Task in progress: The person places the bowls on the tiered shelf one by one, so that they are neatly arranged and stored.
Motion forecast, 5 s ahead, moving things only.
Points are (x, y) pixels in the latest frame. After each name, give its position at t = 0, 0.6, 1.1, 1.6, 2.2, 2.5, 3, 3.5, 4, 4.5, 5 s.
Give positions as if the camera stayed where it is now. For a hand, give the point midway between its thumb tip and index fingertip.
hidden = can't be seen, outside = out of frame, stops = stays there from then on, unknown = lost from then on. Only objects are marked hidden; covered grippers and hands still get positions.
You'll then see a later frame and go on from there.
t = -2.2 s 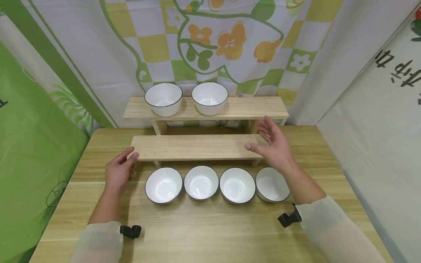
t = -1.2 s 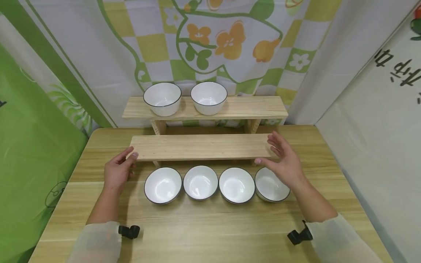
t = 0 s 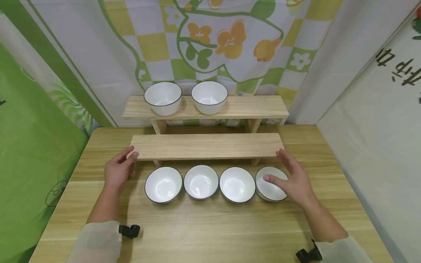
white bowl with dark rim: (272, 184) (272, 184) (272, 184) (272, 184) (272, 184) (274, 183) (276, 181) (277, 175) (277, 168) (275, 160) (271, 149)
right hand: (274, 162) (274, 174) (274, 179) (275, 183) (276, 183) (277, 182) (280, 180) (281, 174) (281, 168) (279, 159) (275, 149)

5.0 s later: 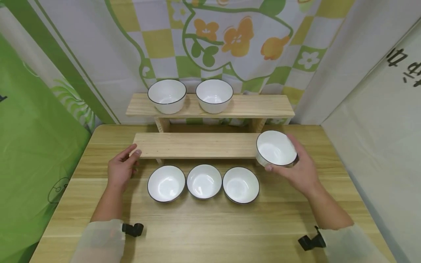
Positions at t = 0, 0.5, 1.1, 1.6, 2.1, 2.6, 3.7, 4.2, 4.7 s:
white bowl with dark rim: (276, 150) (273, 135) (270, 119) (266, 109) (262, 101) (257, 97) stops
right hand: (281, 150) (279, 133) (275, 118) (269, 109) (265, 99) (261, 95) (273, 100) (281, 109) (281, 125)

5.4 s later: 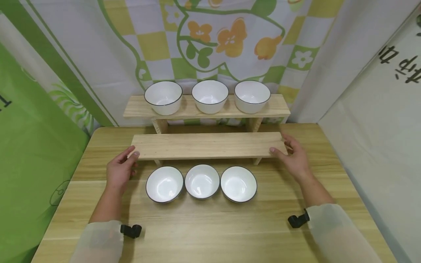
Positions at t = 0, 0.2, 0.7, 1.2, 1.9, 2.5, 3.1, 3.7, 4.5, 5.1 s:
white bowl with dark rim: (164, 185) (164, 185) (164, 185) (164, 185) (164, 185) (164, 185) (165, 184) (164, 182) (165, 169) (179, 161)
left hand: (141, 149) (141, 149) (141, 149) (139, 151) (144, 172) (160, 186) (165, 185) (163, 183) (164, 170) (179, 163)

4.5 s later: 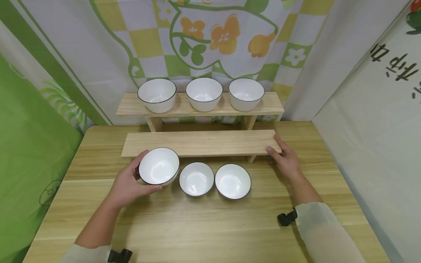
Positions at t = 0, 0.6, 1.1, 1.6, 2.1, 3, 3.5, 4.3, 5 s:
white bowl with dark rim: (159, 167) (173, 160) (188, 157) (201, 153) (216, 148) (238, 143) (246, 139) stops
left hand: (159, 168) (173, 161) (188, 158) (199, 154) (218, 150) (237, 142) (245, 138) (246, 135) (237, 135)

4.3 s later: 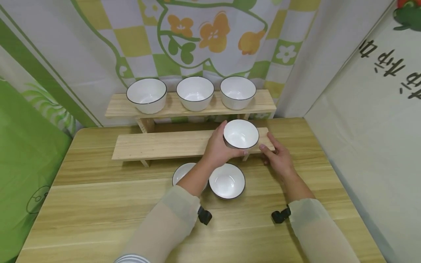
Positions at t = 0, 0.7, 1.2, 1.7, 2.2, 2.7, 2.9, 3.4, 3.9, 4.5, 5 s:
left hand: (239, 134) (230, 134) (223, 137) (217, 145) (210, 151) (201, 161) (197, 165) (193, 173) (191, 178) stops

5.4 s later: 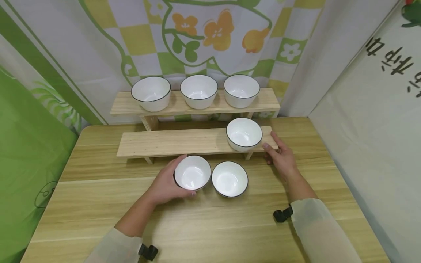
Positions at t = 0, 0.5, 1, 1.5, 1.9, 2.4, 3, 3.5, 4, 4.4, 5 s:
white bowl with dark rim: (193, 173) (195, 166) (197, 160) (198, 149) (200, 142) (205, 136) stops
left hand: (195, 173) (196, 166) (198, 160) (202, 149) (201, 141) (206, 135) (208, 132) (207, 131) (201, 137) (198, 146) (203, 166)

